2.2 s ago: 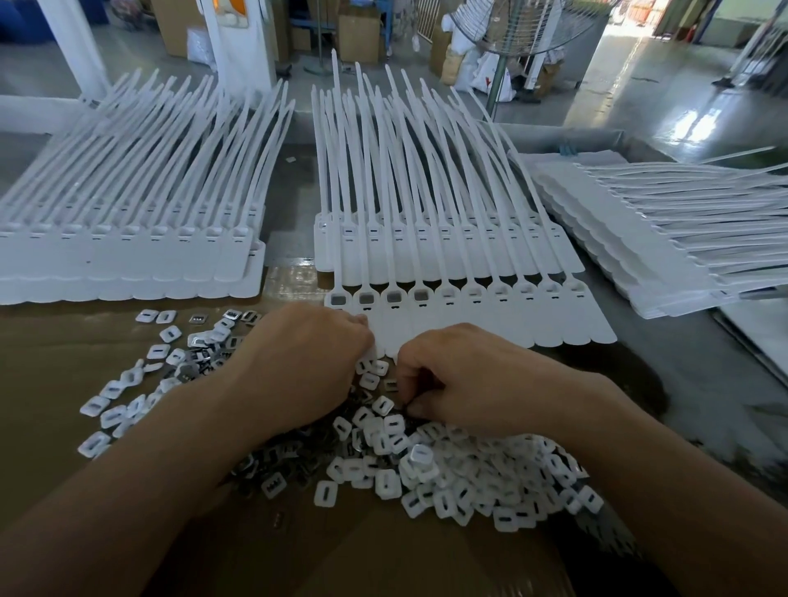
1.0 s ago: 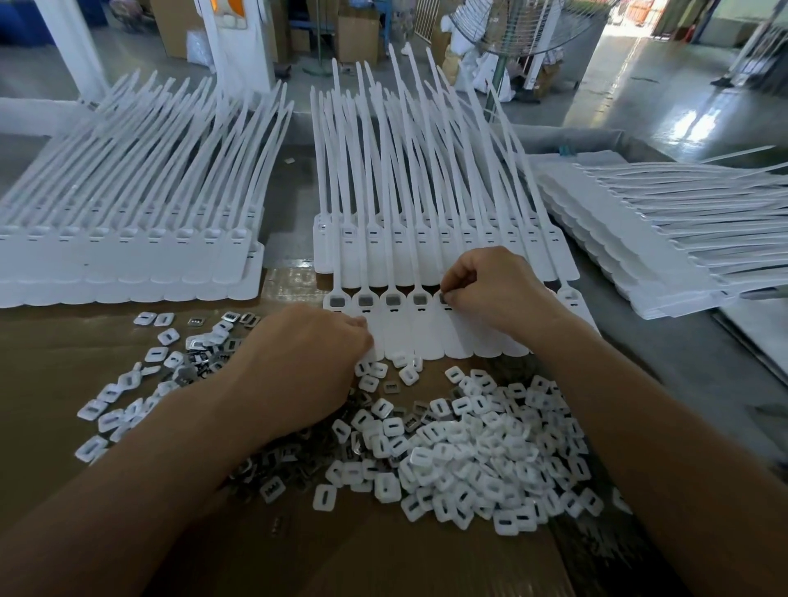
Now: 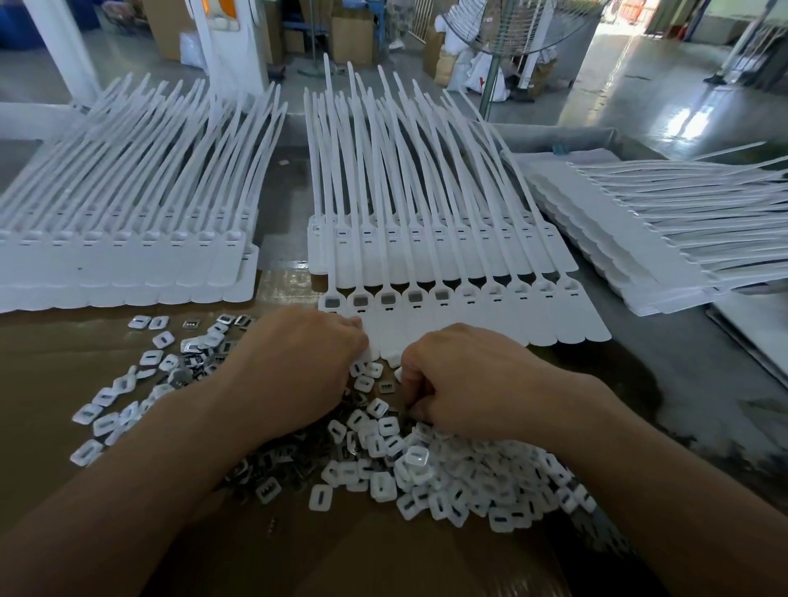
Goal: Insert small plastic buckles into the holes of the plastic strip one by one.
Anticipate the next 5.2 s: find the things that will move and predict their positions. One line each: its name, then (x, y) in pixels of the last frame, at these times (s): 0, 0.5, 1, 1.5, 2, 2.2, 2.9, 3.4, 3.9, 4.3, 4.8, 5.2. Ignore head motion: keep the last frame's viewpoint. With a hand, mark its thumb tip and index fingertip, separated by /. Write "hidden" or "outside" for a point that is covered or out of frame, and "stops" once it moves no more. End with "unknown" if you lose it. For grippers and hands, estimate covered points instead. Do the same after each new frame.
white plastic seal strip: (457, 310) (412, 318) (452, 319) (453, 322) (455, 322) (442, 321) (460, 303) (461, 311) (461, 316) (460, 318) (424, 318) (463, 304)
small metal insert: hidden (431, 349) (463, 293) (466, 296) (468, 295) (469, 294) stops
small metal insert: hidden hidden hidden hidden hidden hidden (456, 371) (503, 274) (495, 290) stops
left hand: (352, 338)/(378, 336) (350, 337)/(379, 328) (345, 335)/(374, 331) (343, 342)/(373, 334) (353, 337)/(382, 330) (353, 335)/(380, 330) (356, 328)/(381, 324) (361, 326)/(389, 321) (361, 330)/(387, 324) (361, 332)/(387, 324) (362, 334)/(390, 327) (357, 341)/(384, 334)
right hand: (402, 389)/(400, 383) (418, 342)/(409, 353) (460, 284)/(447, 285) (456, 289)/(454, 285) (460, 284)/(461, 282) (441, 324)/(442, 321) (443, 387)/(447, 382) (495, 280)/(500, 274) (488, 285)/(485, 288) (486, 286)/(494, 281) (426, 326)/(429, 328) (376, 373)/(372, 370)

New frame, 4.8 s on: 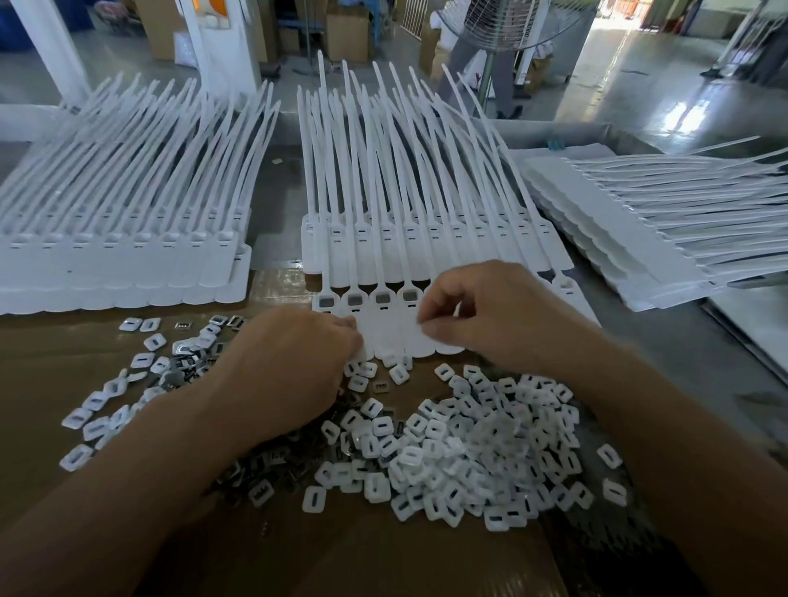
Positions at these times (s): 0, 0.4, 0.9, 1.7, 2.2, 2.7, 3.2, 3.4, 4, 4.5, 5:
white plastic seal strip: (412, 320) (452, 305) (404, 315) (449, 317) (448, 316) (450, 307) (449, 317) (449, 317) (447, 315) stops
small metal insert: (380, 386) (377, 386) (416, 332) (510, 290) stops
small metal insert: hidden hidden hidden hidden hidden hidden hidden hidden hidden (495, 274) (534, 287)
left hand: (348, 337)/(378, 330) (343, 345)/(372, 337) (345, 336)/(375, 328) (341, 336)/(372, 331) (338, 339)/(369, 331) (347, 339)/(377, 331) (343, 347)/(370, 342) (343, 347)/(366, 345) (341, 345)/(366, 341) (336, 337)/(366, 333) (331, 338)/(361, 332)
right hand: (413, 329)/(415, 331) (363, 377)/(359, 374) (406, 337)/(408, 338) (506, 284)/(501, 281) (506, 278)/(504, 273) (374, 388)/(367, 392) (375, 396)/(367, 389) (385, 399)/(369, 387) (370, 396)/(354, 383) (492, 268)/(484, 266) (537, 276)/(531, 272)

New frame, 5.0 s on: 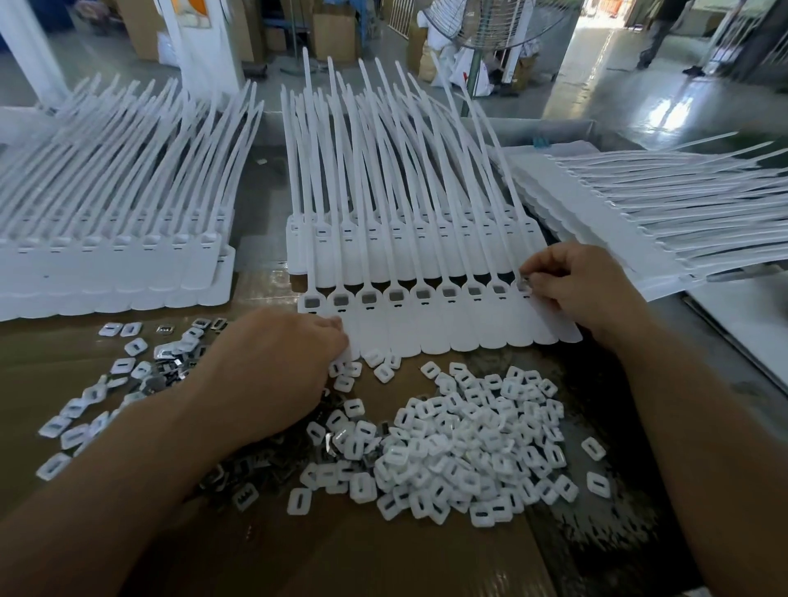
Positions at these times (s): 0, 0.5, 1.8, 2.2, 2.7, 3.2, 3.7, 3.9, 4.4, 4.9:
small metal insert: hidden hidden hidden hidden hidden hidden (524, 267) (547, 274) (543, 282) (544, 282)
left hand: (327, 338)/(356, 331) (329, 337)/(362, 328) (332, 338)/(367, 327) (337, 337)/(369, 326) (337, 335)/(367, 328) (335, 333)/(364, 327) (329, 334)/(364, 321) stops
right hand: (526, 274)/(521, 269) (518, 281)/(511, 279) (398, 408)/(396, 391) (404, 403)/(411, 395) (418, 376)/(428, 379) (413, 386)/(417, 386) (525, 261)/(507, 262) (553, 264)/(534, 261) (550, 272)/(533, 270) (545, 274)/(536, 265)

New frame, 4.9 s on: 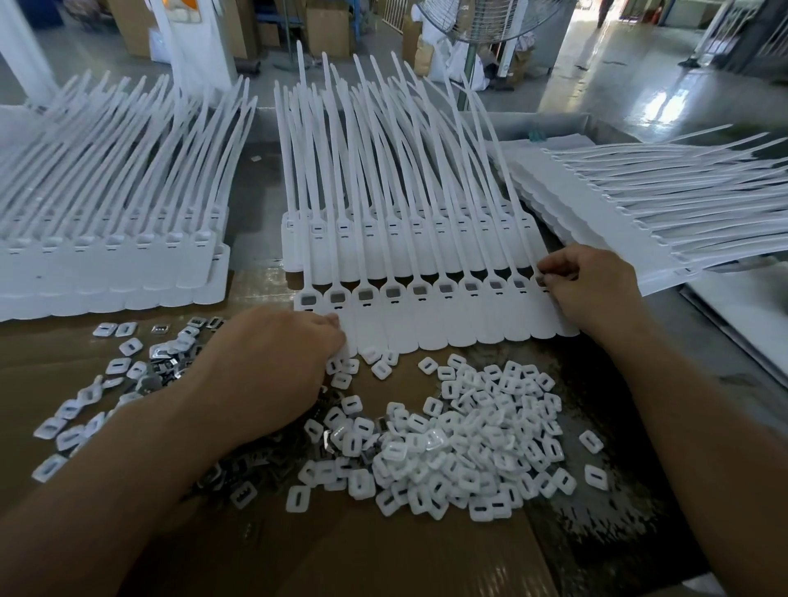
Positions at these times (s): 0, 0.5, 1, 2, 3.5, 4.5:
white plastic seal strip: (433, 315) (434, 316) (434, 318) (432, 308) (462, 304) (468, 305)
white plastic buckle: (427, 366) (427, 366) (427, 366) (430, 366) (313, 289) (314, 302)
right hand: (543, 271)/(534, 262) (551, 272)/(536, 264) (554, 276)/(540, 272) (418, 355)/(407, 350) (313, 284)/(302, 285) (318, 294)/(303, 300)

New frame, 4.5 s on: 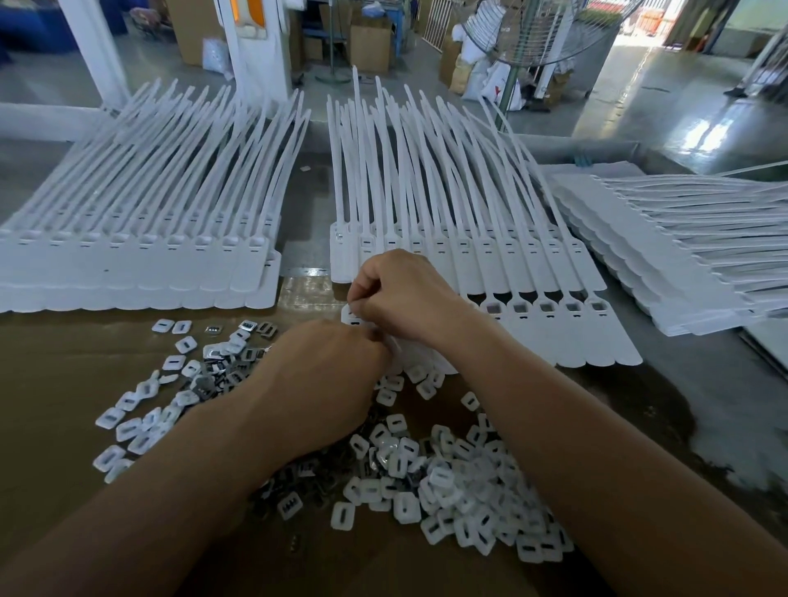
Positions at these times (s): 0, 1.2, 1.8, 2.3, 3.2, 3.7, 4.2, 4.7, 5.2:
white plastic seal strip: (511, 327) (516, 329) (411, 329) (476, 321) (550, 325) (537, 328) (536, 330) (541, 330) (480, 333)
white plastic buckle: (470, 400) (470, 400) (470, 400) (467, 403) (401, 306) (379, 310) stops
right hand: (357, 303)/(341, 308) (368, 297)/(353, 295) (405, 349)/(410, 349) (447, 400)/(460, 395) (402, 311)/(386, 294) (381, 301)/(364, 299) (386, 303)/(379, 293) (382, 300)/(375, 300) (494, 366)/(503, 373)

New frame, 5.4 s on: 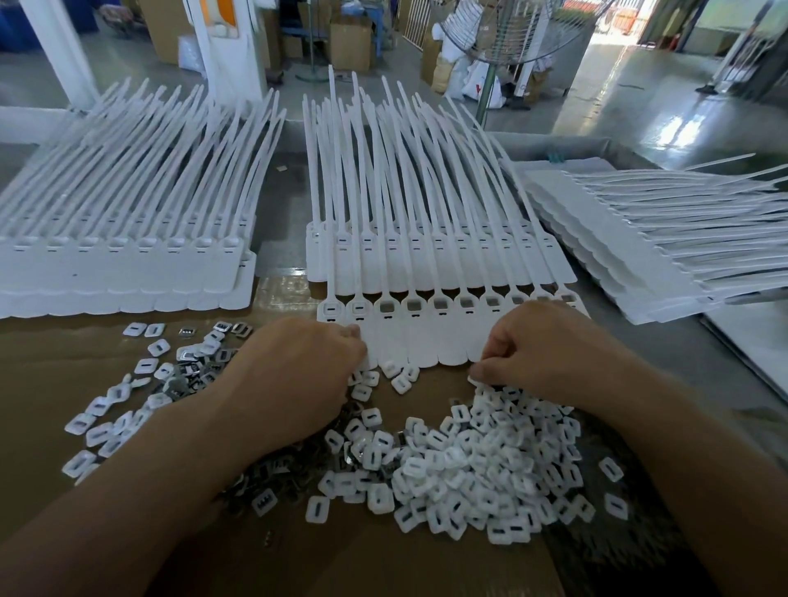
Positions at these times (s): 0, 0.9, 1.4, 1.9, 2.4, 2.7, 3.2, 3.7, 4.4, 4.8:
white plastic seal strip: (456, 326) (438, 338) (433, 343) (444, 338) (439, 328) (453, 324) (452, 321) (426, 330) (434, 332) (433, 341)
white plastic buckle: (475, 379) (386, 299) (385, 301) stops
white plastic buckle: hidden (463, 389) (463, 389) (463, 389) (463, 389) (460, 390) (451, 398) (448, 314) (417, 291) (410, 305)
right hand: (458, 366)/(474, 377) (381, 290)/(372, 287) (378, 298)/(372, 288) (374, 303)/(376, 290) (437, 352)/(446, 352) (443, 394)/(453, 389) (436, 387)/(431, 389) (435, 314)/(420, 313) (413, 282)/(406, 283) (407, 296)/(400, 295)

